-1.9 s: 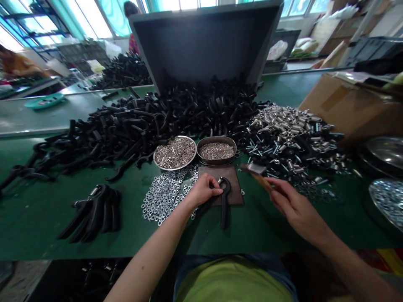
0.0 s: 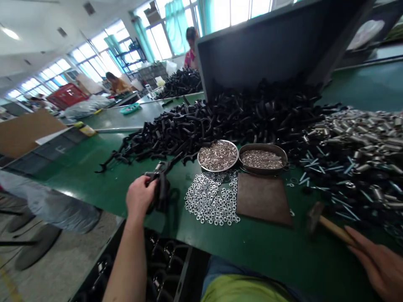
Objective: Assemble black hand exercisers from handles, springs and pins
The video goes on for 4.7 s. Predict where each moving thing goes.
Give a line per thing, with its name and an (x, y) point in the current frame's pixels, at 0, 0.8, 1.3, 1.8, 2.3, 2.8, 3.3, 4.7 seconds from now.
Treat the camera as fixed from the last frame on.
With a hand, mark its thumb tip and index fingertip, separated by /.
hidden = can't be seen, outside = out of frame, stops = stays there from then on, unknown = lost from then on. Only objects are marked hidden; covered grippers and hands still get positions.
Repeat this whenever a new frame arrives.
wooden-handled hammer: (329, 215) (345, 218) (387, 255) stops
black hand exerciser: (159, 185) (142, 189) stops
black hand exerciser main handle: hidden hidden (230, 117) (210, 178) (222, 190) (228, 192) (242, 199) (269, 228)
silver spring: hidden hidden hidden (352, 180) (347, 190) (342, 193) (340, 183) (283, 207)
left hand: (158, 180)/(155, 182) (252, 128)/(252, 116) (239, 119)/(234, 118) (219, 181)/(217, 177) (217, 191)/(223, 192) (241, 193)/(238, 189) (263, 203)/(256, 198) (291, 222)/(279, 217)

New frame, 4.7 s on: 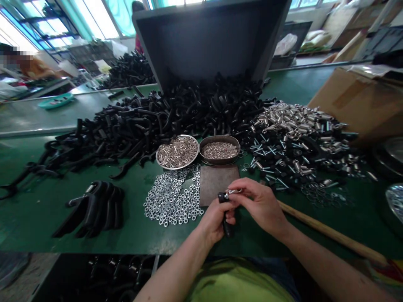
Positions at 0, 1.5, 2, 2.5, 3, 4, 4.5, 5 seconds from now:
black hand exerciser main handle: (225, 214) (225, 212) (219, 209) (214, 206) (214, 201) (211, 193) (215, 195) (215, 194)
silver spring: (232, 193) hidden (227, 188) (205, 183) (209, 182) (215, 181) (220, 183) hidden
adjusting screw with black knob: hidden hidden hidden (242, 165) (224, 195) (217, 198) stops
left hand: (240, 204)/(233, 201) (227, 187)/(231, 201) (220, 188)/(227, 201) (208, 185)/(212, 191) (213, 189)/(214, 192) (221, 200)/(210, 187) (222, 204)/(215, 188) (221, 204)/(216, 190)
right hand: (232, 195)/(229, 193) (228, 190)/(224, 189) (244, 149)/(244, 146) (246, 166)/(244, 160) (225, 190)/(224, 196) (199, 156)/(200, 160) (183, 146)/(183, 148) (221, 182)/(216, 182)

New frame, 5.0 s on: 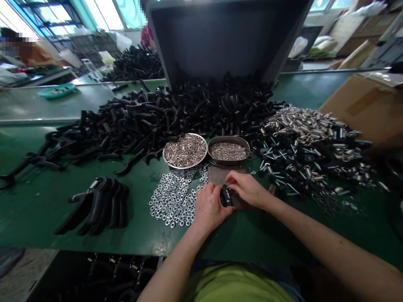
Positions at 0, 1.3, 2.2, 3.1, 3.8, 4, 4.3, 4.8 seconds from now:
wooden-handled hammer: (273, 191) (273, 191) (273, 191) (298, 216) (284, 188) (260, 194) (293, 186) (313, 224)
black hand exerciser main handle: (225, 197) (228, 199) (227, 203) (229, 197) (228, 196) (229, 196) (229, 196) (236, 193)
silver spring: hidden (233, 187) (227, 180) (239, 187) (237, 185) (237, 186) (238, 186) (247, 178)
adjusting screw with black knob: (229, 202) hidden (219, 189) (234, 204) (233, 203) (234, 203) (234, 204) (250, 199)
left hand: (232, 207)/(226, 193) (233, 211)/(228, 186) (216, 185)/(225, 189) (235, 210)/(229, 190) (235, 210)/(227, 190) (235, 210)/(227, 191) (236, 210)/(227, 191) (254, 209)/(236, 189)
right hand: (232, 184)/(227, 185) (232, 155)/(231, 156) (233, 188)/(236, 190) (287, 213)/(292, 208) (274, 198)/(261, 182) (267, 201)/(256, 189) (300, 201)/(287, 182) (264, 204)/(260, 184)

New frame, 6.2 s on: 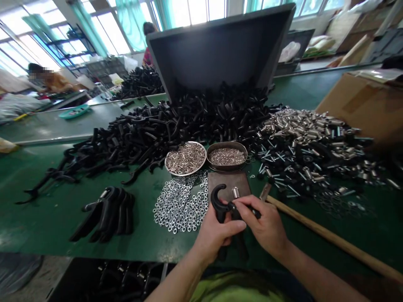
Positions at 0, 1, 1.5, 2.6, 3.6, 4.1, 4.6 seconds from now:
wooden-handled hammer: (312, 226) (312, 226) (312, 226) (312, 226) (312, 226) (246, 189) (258, 210)
black hand exerciser main handle: (239, 228) (236, 228) (235, 223) (228, 218) stops
black hooked handle: (219, 208) (216, 212) (222, 210) (210, 213) (215, 194) (214, 196) (212, 203)
silver spring: (236, 193) (231, 202) (233, 205) (221, 194) stops
adjusting screw with black knob: (254, 213) hidden hidden (234, 204) (235, 205) stops
left hand: (245, 222)/(228, 206) (237, 225)/(218, 192) (239, 227)/(228, 195) (197, 174)/(197, 176) (219, 204)/(219, 206) (218, 210)/(221, 202) (215, 211)/(213, 198)
right hand: (237, 203)/(234, 206) (225, 204)/(229, 211) (228, 205)/(232, 208) (206, 165)/(205, 166) (256, 198)/(258, 194) (253, 197)/(242, 184) (265, 216)/(255, 205)

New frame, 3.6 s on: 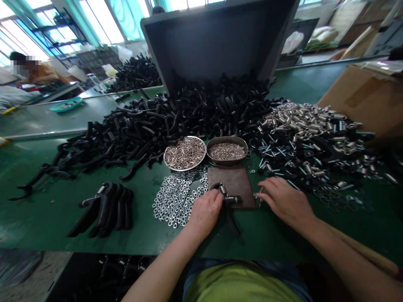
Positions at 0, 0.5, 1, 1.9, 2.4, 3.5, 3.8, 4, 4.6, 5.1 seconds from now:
wooden-handled hammer: (337, 234) (248, 184) (259, 205) (258, 200) (258, 200) (258, 200) (258, 200) (258, 200) (258, 200) (295, 209)
black hand exerciser main handle: (229, 214) (229, 214) (228, 215) (214, 198) (216, 197) (216, 199) (216, 199) (215, 198) (216, 200) (215, 203)
black hooked handle: (215, 190) (215, 191) (212, 198) (231, 199) (234, 203) stops
silver spring: (223, 190) (224, 191) (224, 191) (227, 185) (227, 183) stops
adjusting screw with black knob: (236, 200) (237, 200) (236, 202) (212, 185) (213, 185) (212, 186) hidden hidden hidden hidden
left hand: (219, 199)/(220, 201) (219, 205)/(222, 197) (215, 206)/(214, 194) (234, 210)/(230, 198) (220, 166)/(221, 164) (221, 158)/(219, 160) (211, 182)/(210, 181) (211, 184)/(210, 183) (229, 193)/(226, 192) (229, 191)/(226, 190)
right hand: (257, 193)/(259, 189) (254, 192)/(243, 179) (267, 211)/(255, 200) (245, 160)/(244, 162) (234, 152)/(232, 150) (232, 178)/(232, 178) (230, 179)/(229, 180) (231, 179)/(229, 181) (232, 180)/(229, 179) (291, 212)/(294, 209)

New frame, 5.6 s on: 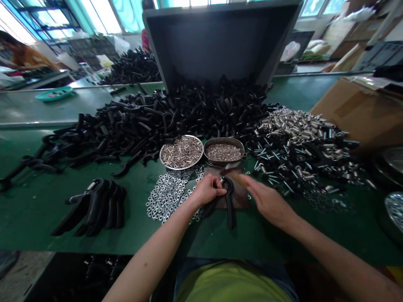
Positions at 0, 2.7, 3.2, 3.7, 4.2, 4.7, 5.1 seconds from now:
wooden-handled hammer: (242, 181) hidden hidden hidden hidden hidden (282, 207)
stack of black hand exercisers: (98, 206) (32, 218) (64, 230) outside (31, 294) (60, 276) hidden
left hand: (224, 192)/(220, 191) (47, 218)/(74, 205) (97, 246)/(99, 232) (44, 287)/(45, 270) (39, 273)/(61, 264) (60, 256)/(80, 254) unknown
right hand: (254, 184)/(245, 171) (55, 218)/(63, 187) unknown

